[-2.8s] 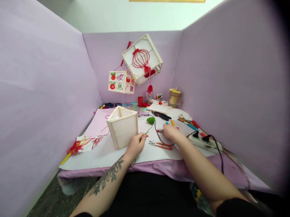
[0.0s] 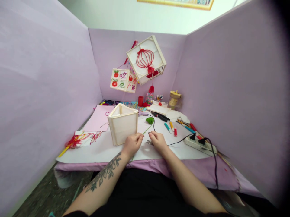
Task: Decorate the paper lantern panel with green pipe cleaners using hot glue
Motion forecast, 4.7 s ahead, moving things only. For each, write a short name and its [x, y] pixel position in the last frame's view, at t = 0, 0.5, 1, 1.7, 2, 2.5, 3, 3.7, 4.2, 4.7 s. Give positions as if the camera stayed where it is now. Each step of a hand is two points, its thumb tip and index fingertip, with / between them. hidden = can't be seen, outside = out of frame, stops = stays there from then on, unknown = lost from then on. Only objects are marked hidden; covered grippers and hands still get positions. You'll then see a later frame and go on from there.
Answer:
short piece of green cord: [143, 134] [144, 134] [144, 134] [141, 134] [143, 162] [132, 147] [126, 154] [139, 133] [142, 132] [142, 132]
orange-red lighter: [150, 134] [150, 134] [149, 135] [160, 131] [160, 130] [159, 131] [157, 132] [152, 135] [150, 135] [149, 136]
left hand: [143, 136]/[145, 138] [143, 136]/[145, 138] [144, 137]/[145, 139] [140, 136]/[143, 138] [142, 165]/[150, 165] [124, 132]/[129, 133] [116, 149]/[116, 144] [138, 133]/[140, 132] [141, 131]/[142, 132] [141, 132]/[142, 132]
right hand: [149, 133]/[153, 140] [149, 134]/[152, 140] [148, 135]/[151, 140] [159, 131]/[156, 134] [160, 131]/[156, 134] [159, 132]/[156, 134] [157, 133]/[154, 135] [152, 135]/[151, 138] [149, 137]/[149, 140] [149, 138]/[148, 140]

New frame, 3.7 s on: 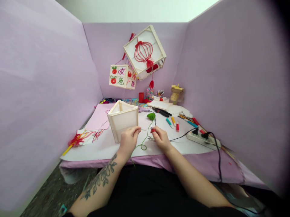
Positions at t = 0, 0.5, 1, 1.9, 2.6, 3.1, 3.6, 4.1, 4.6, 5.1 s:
short piece of green cord: [140, 130] [143, 128] [143, 128] [126, 162] [113, 152] [136, 137] [142, 134] [142, 135] [150, 125] [123, 137]
orange-red lighter: [153, 131] [151, 131] [150, 132] [157, 129] [162, 125] [165, 123] stops
left hand: [139, 129]/[141, 128] [142, 128]/[143, 129] [142, 128]/[142, 129] [124, 141]/[125, 143] [112, 132]/[112, 132] [137, 135]/[137, 138] [133, 143]/[133, 143] [124, 144]/[126, 143] [114, 145]/[114, 141] [118, 138]/[116, 136]
right hand: [153, 132]/[152, 135] [150, 133]/[150, 136] [150, 134]/[150, 136] [158, 128]/[156, 133] unknown

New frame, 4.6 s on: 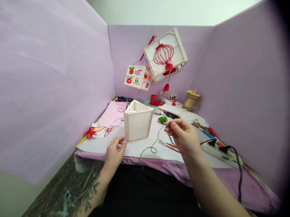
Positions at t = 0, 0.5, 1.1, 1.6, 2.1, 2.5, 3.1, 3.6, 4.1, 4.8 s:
triangular white paper lantern with wooden frame: [138, 121] [138, 121] [132, 119] [127, 118] [127, 118] [125, 119] [119, 121] [123, 120] [131, 123] [128, 125]
short piece of green cord: [165, 127] [137, 135] [136, 122] [156, 122] [159, 131] [147, 126] [145, 125] [145, 125] hidden hidden
lilac hot glue gun: [157, 112] [157, 112] [157, 112] [157, 112] [157, 112] [157, 112] [149, 109] [200, 78] [154, 129] [141, 131]
left hand: [126, 142]/[125, 138] [129, 135]/[127, 134] [122, 132]/[119, 132] [120, 136]/[118, 135] [125, 134]/[122, 133] [118, 123]/[116, 120] [114, 125]/[113, 123] [118, 124]/[116, 121] [127, 127]/[122, 118] [123, 130]/[119, 120]
right hand: [171, 123]/[171, 124] [146, 120]/[147, 122] [146, 104]/[146, 106] [157, 103]/[158, 105] [141, 124]/[140, 117] [146, 112]/[144, 114] [150, 110]/[151, 107] [192, 85]/[187, 86] [151, 136]/[147, 136] [141, 136]/[143, 137]

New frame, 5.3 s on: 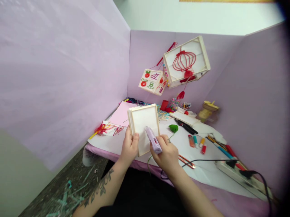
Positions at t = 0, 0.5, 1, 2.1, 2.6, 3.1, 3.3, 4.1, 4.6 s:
lilac hot glue gun: [154, 140] [149, 165] [147, 165] [146, 171] [155, 151] [157, 134] stops
left hand: [137, 133]/[133, 122] [135, 128]/[132, 119] [135, 128]/[132, 119] [135, 127]/[132, 120] [136, 128]/[132, 119] [139, 132]/[134, 121] stops
right hand: [153, 144]/[154, 140] [156, 169]/[152, 160] [155, 169]/[151, 161] [158, 174]/[153, 168] [154, 153]/[158, 158] [153, 137]/[154, 139] stops

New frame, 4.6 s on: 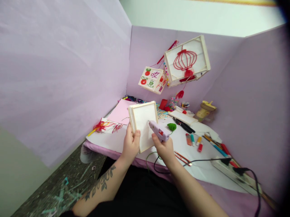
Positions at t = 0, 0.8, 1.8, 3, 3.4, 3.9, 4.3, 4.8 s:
lilac hot glue gun: [159, 131] [157, 134] [155, 139] [154, 143] [153, 142] [153, 142] [153, 142] [152, 144]
left hand: [139, 129]/[134, 118] [138, 129]/[133, 118] [137, 128]/[133, 118] [134, 126]/[130, 118] stops
right hand: [153, 134]/[153, 136] [152, 137]/[152, 139] [150, 142]/[149, 142] [148, 147]/[151, 148] [148, 145]/[153, 148] [148, 144]/[152, 147] [148, 145]/[153, 148] [147, 147]/[152, 150]

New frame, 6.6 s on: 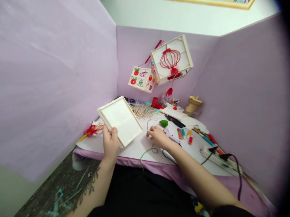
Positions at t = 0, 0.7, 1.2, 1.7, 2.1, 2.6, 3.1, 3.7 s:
triangular white paper lantern with wooden frame: [120, 122] [124, 122] [126, 123] [129, 126] [131, 125] stops
short piece of green cord: [148, 127] [153, 135] [135, 143] [135, 144] [136, 143] stops
left hand: [115, 126]/[112, 121] [118, 127]/[115, 120] [125, 135]/[118, 126] [128, 140]/[121, 130] stops
right hand: [151, 137]/[148, 137] [158, 118]/[161, 119] [135, 126]/[136, 126] [136, 125]/[141, 126] [136, 125]/[142, 125] [138, 123]/[143, 123] [139, 129]/[139, 130] [139, 128]/[139, 131]

